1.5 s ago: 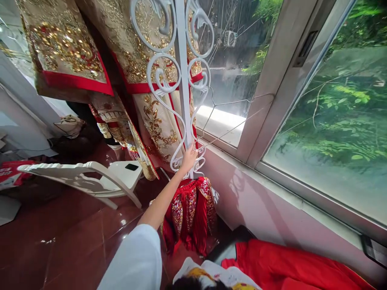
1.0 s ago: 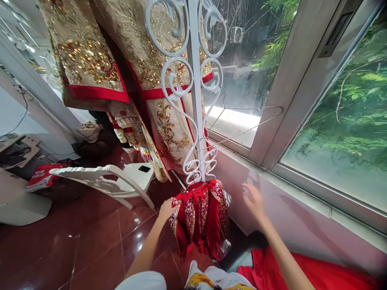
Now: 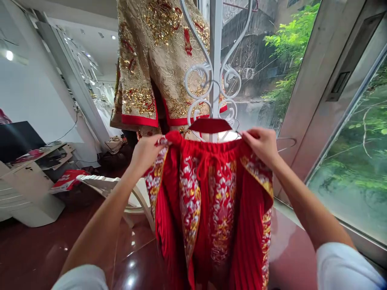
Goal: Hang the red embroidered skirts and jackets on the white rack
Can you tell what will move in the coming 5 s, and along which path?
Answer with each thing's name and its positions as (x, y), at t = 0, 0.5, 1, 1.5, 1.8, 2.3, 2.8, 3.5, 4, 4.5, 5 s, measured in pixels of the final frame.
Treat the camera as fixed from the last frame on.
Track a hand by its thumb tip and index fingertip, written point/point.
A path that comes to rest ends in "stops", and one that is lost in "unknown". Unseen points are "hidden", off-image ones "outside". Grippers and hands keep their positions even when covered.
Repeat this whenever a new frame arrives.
red embroidered pleated skirt: (210, 211) (213, 211) (201, 202) (204, 208) (206, 209) (210, 202) (208, 201) (206, 201) (206, 199) stops
left hand: (164, 144)/(165, 145) (176, 143)/(173, 146) (181, 156)/(171, 139) (207, 164)/(202, 160) (204, 169)/(204, 171) (198, 230)/(197, 238) (203, 225)/(205, 221) (197, 214)/(206, 212) (211, 229)/(206, 227) (200, 174)/(203, 175) (188, 177)/(190, 177)
right hand: (242, 132)/(246, 141) (234, 125)/(241, 134) (228, 146)/(236, 132) (220, 157)/(219, 160) (220, 158)/(220, 164) (222, 166)/(216, 167) (210, 167)/(210, 160) (246, 220)/(230, 211) (232, 207)/(228, 202) (206, 175)/(206, 181) (217, 205)/(219, 211)

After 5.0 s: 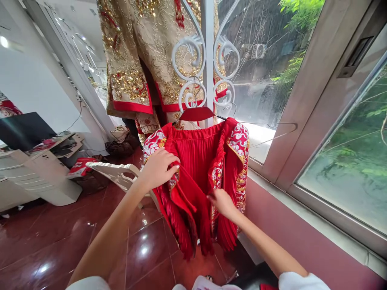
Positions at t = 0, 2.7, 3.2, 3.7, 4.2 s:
red embroidered pleated skirt: (198, 181) (201, 228) (206, 214) (201, 194) (196, 197)
left hand: (179, 162)/(182, 162) (151, 187)/(155, 188) (152, 163)/(153, 162) (146, 149)/(147, 148) (170, 138)/(165, 145)
right hand: (210, 189)/(212, 194) (249, 159)/(247, 164) (245, 110)/(245, 119) (246, 108)/(249, 117) (242, 121)/(243, 133)

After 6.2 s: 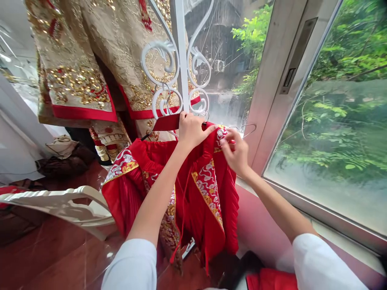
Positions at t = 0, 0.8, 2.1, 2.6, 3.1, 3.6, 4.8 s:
red embroidered pleated skirt: (181, 193) (169, 199) (169, 195) (170, 200) (172, 194) (177, 189) (177, 194)
red and black clothes hanger: (169, 122) (158, 122) (160, 122) (162, 122) (162, 122) (166, 123) (168, 122)
left hand: (214, 125)/(206, 129) (205, 135)/(196, 133) unknown
right hand: (220, 141)/(221, 128) (223, 142)/(227, 142) (158, 126)/(170, 126) (161, 127)/(169, 126) (201, 134)/(198, 134) (208, 122)/(209, 131) (201, 130)/(206, 137)

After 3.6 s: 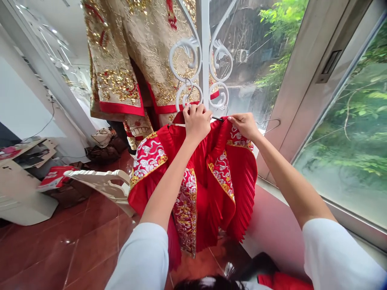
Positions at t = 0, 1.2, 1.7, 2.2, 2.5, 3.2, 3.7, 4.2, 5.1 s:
red embroidered pleated skirt: (195, 179) (195, 183) (198, 183) (204, 183) (202, 181) (193, 176) (193, 176) (192, 177) (190, 173)
left hand: (210, 116)/(213, 117) (159, 126)/(158, 135) (155, 128)/(151, 138) (151, 127)/(156, 135) (160, 162)/(161, 158) (185, 181)/(183, 171) (181, 182)/(184, 170) (187, 197)/(185, 190) (191, 212)/(190, 220)
right hand: (228, 117)/(229, 125) (220, 124)/(225, 131) (227, 122)/(229, 130) (233, 116)/(226, 130) (234, 116)/(232, 127) (220, 163)/(220, 153) (193, 188)/(193, 181) (190, 219)/(189, 227) (202, 199)/(200, 195)

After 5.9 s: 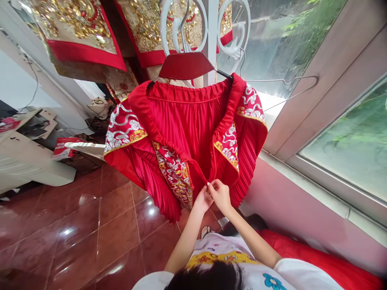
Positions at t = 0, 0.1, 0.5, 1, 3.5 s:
red embroidered pleated skirt: (187, 145) (187, 146) (188, 145) (189, 144) (193, 156)
left hand: (208, 185)/(211, 185) (209, 186)/(211, 186) (209, 188)/(209, 189) (210, 190)/(212, 187) (203, 167)/(206, 166)
right hand: (210, 183)/(209, 183) (207, 185)/(209, 189) (208, 183)/(207, 190) (209, 185)/(209, 187) (198, 150)/(197, 157)

